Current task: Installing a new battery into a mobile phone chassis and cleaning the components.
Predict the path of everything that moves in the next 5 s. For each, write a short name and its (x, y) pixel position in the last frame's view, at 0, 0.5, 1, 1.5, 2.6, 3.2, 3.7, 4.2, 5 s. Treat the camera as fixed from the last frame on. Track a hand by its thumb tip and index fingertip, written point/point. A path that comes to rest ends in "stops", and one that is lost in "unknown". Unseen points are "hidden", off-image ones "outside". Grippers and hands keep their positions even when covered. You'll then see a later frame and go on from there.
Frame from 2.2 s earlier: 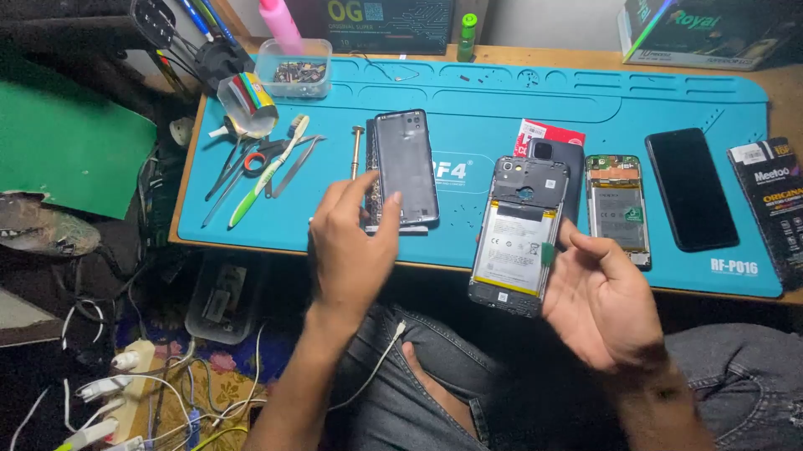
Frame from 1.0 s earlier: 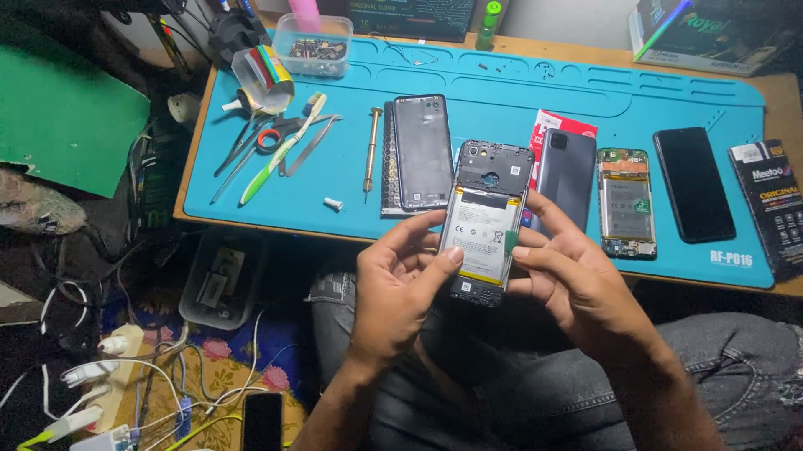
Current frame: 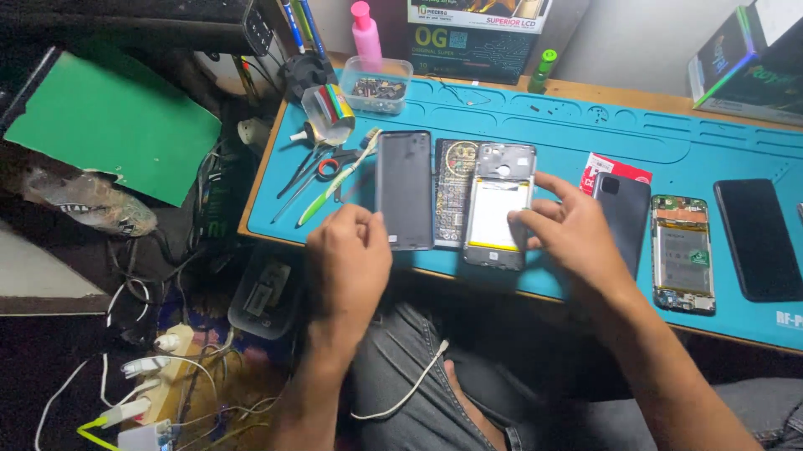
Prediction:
open phone chassis with white battery: (499, 205) (524, 180) (570, 182) (632, 195) (730, 244) outside (753, 265) (552, 216) (474, 197)
dark phone back cover with small white sticker: (405, 189) (390, 188) (431, 177) (521, 168) (580, 209) (678, 139) (665, 138) stops
left hand: (372, 219)/(370, 233) (361, 213)/(357, 230) (400, 203)/(392, 221) (489, 188)/(484, 196) (546, 231)/(537, 239) (634, 102)/(621, 108) (589, 104)/(591, 109) (461, 216)/(452, 191) (400, 194)/(399, 196)
right hand: (515, 218)/(526, 175) (537, 189)/(554, 155) (582, 195)/(586, 154) (646, 208)/(656, 166) (752, 257)/(767, 216) outside (789, 278)/(802, 237) (562, 226)/(576, 174) (486, 208)/(493, 164)

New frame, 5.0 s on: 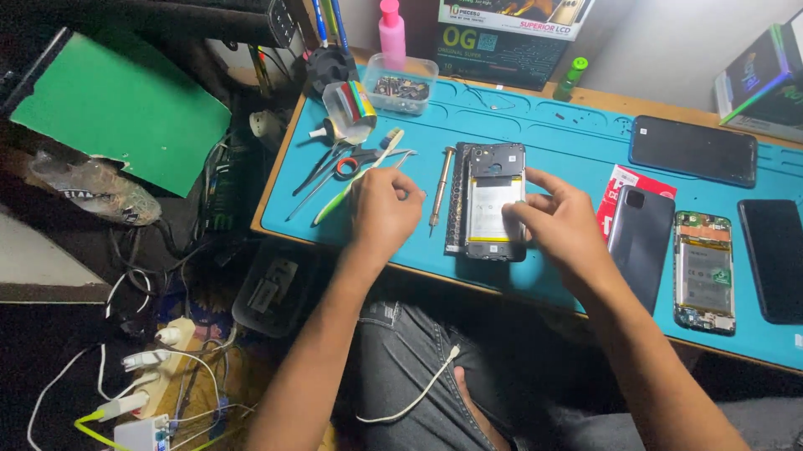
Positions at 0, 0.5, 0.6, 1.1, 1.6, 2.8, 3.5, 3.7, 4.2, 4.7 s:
yellow glue tube with black nozzle: (349, 111) (349, 111) (349, 111) (330, 106) (545, 210) (603, 252) (530, 269) (547, 277) (527, 252) (522, 254)
small white glue cap: (317, 133) (309, 122) (307, 119) (295, 104) (489, 215) (366, 210) (357, 228) stops
left hand: (418, 195)/(418, 197) (337, 130)/(333, 116) (317, 127)/(309, 110) (291, 105)/(297, 101) (488, 218)/(487, 209) (379, 209)/(364, 205) (534, 321)/(520, 287) (536, 319)/(530, 304) (522, 289)/(511, 280) (513, 287)/(502, 262)
right hand: (510, 214)/(517, 169) (502, 212)/(523, 172) (500, 202)/(527, 164) (516, 202)/(529, 166) (512, 220)/(505, 180) (621, 239)/(587, 223) (539, 282)/(526, 247) (551, 282)/(547, 253) (537, 271)/(532, 249) (523, 269)/(526, 241)

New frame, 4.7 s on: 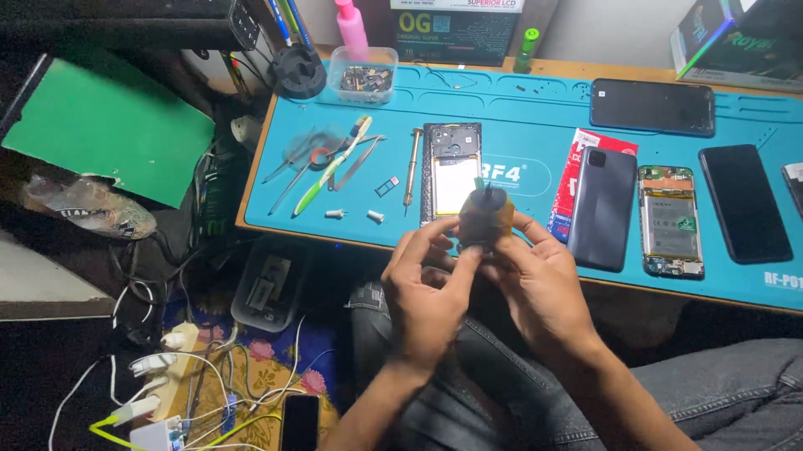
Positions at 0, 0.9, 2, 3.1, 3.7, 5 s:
yellow glue tube with black nozzle: (486, 218) (481, 221) (451, 170) (468, 166) stops
left hand: (475, 248)/(463, 225) (469, 246)/(468, 235) (459, 180)/(451, 167) (478, 177)/(471, 169) (477, 172)/(472, 166) (476, 180)/(471, 174)
right hand: (487, 231)/(490, 207) (481, 228)/(479, 210) (488, 183)/(489, 181) (497, 181)/(491, 183) stops

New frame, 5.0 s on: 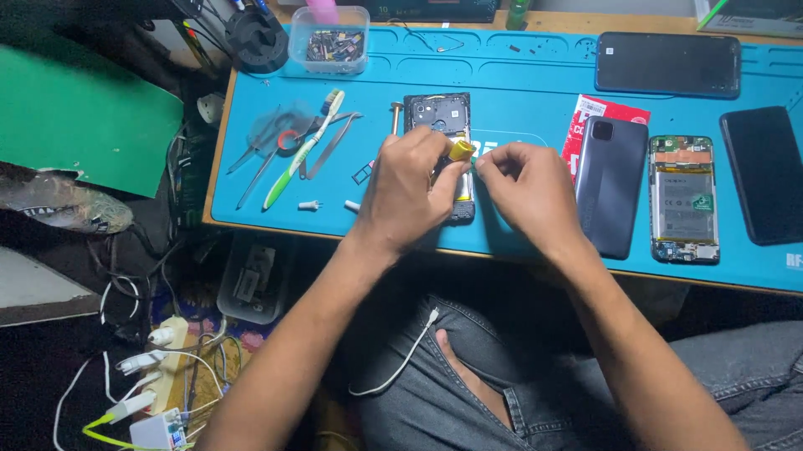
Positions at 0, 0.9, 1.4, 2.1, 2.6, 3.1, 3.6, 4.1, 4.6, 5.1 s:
yellow glue tube with black nozzle: (457, 152) (356, 169) (347, 197) (362, 191) (411, 199) (408, 203) (487, 203) (498, 212) stops
small white glue cap: (309, 205) (309, 205) (309, 205) (309, 205) (309, 205) (309, 205) (353, 212) (407, 219) (423, 219) (429, 220)
left hand: (462, 163)/(456, 157) (330, 157)/(353, 167) (318, 198)/(344, 192) (363, 212)/(355, 187) (437, 224)/(404, 200) (434, 227)/(403, 205) (311, 201)/(305, 193) (426, 218)/(419, 211) (432, 214)/(434, 235) (435, 215)/(435, 238)
right hand: (487, 159)/(481, 165) (480, 184)/(461, 169) (472, 190)/(457, 170) (459, 209)/(450, 169) (453, 207)/(450, 171) (459, 216)/(444, 196) (482, 202)/(483, 188) (488, 219)/(491, 199) (484, 230)/(491, 197) (482, 234)/(491, 198)

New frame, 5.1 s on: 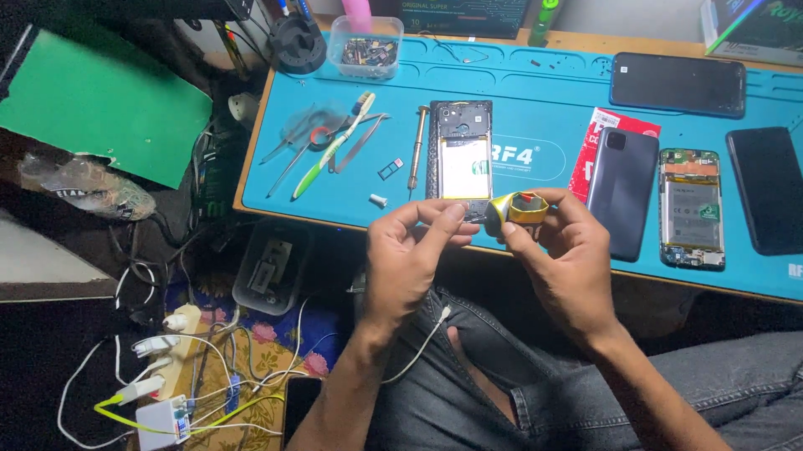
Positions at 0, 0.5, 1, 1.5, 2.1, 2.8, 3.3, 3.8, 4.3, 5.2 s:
yellow glue tube with black nozzle: (517, 212) (510, 212) (502, 215) (296, 75) (301, 83) stops
small white glue cap: (457, 212) (464, 217) (356, 150) (275, 100) stops
small pink fan: hidden hidden hidden hidden hidden hidden (324, 264) (372, 253) (455, 245) (372, 250)
left hand: (465, 205)/(462, 228) (467, 212)/(457, 236) (462, 215)/(455, 247) (266, 89)/(282, 115) (300, 210)/(311, 221) (349, 274)/(350, 277) (327, 289)/(315, 306) (344, 297)/(336, 268) (354, 240)/(356, 241) (287, 318)/(294, 317)
right hand: (504, 229)/(513, 196) (494, 232)/(506, 196) (491, 229)/(498, 199) (523, 188)/(515, 168) (519, 235)/(523, 254) (409, 300)/(404, 288) (363, 297)/(360, 267) (390, 280)/(384, 224) (463, 269)/(461, 239) (384, 273)/(376, 237)

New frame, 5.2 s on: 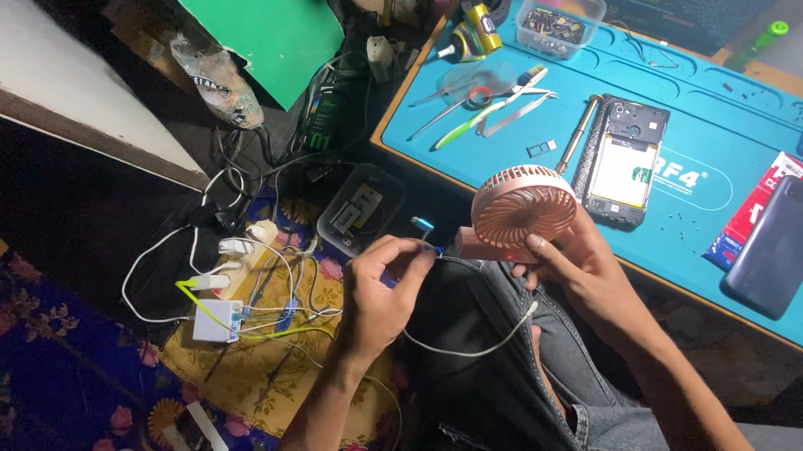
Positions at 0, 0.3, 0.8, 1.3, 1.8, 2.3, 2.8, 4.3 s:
small pink fan: (522, 215) (520, 220) (509, 224) (494, 220) (493, 215) (484, 224) (470, 231) (423, 216)
blue multi-head charging cable: (430, 247) (445, 253) (444, 256) (435, 255) (433, 252) (430, 261) (421, 269) hidden
left hand: (430, 252)/(433, 254) (441, 260)/(443, 259) (445, 264)/(444, 266) (459, 262)/(458, 249) (466, 259)/(456, 256) (464, 267)/(448, 259) (450, 275)/(439, 272) (420, 242)/(405, 231)
right hand: (531, 241)/(527, 205) (530, 246)/(525, 202) (527, 252)/(519, 202) (507, 265)/(508, 206) (507, 265)/(512, 205) (502, 269)/(504, 209) (493, 273)/(491, 208) (522, 285)/(516, 245)

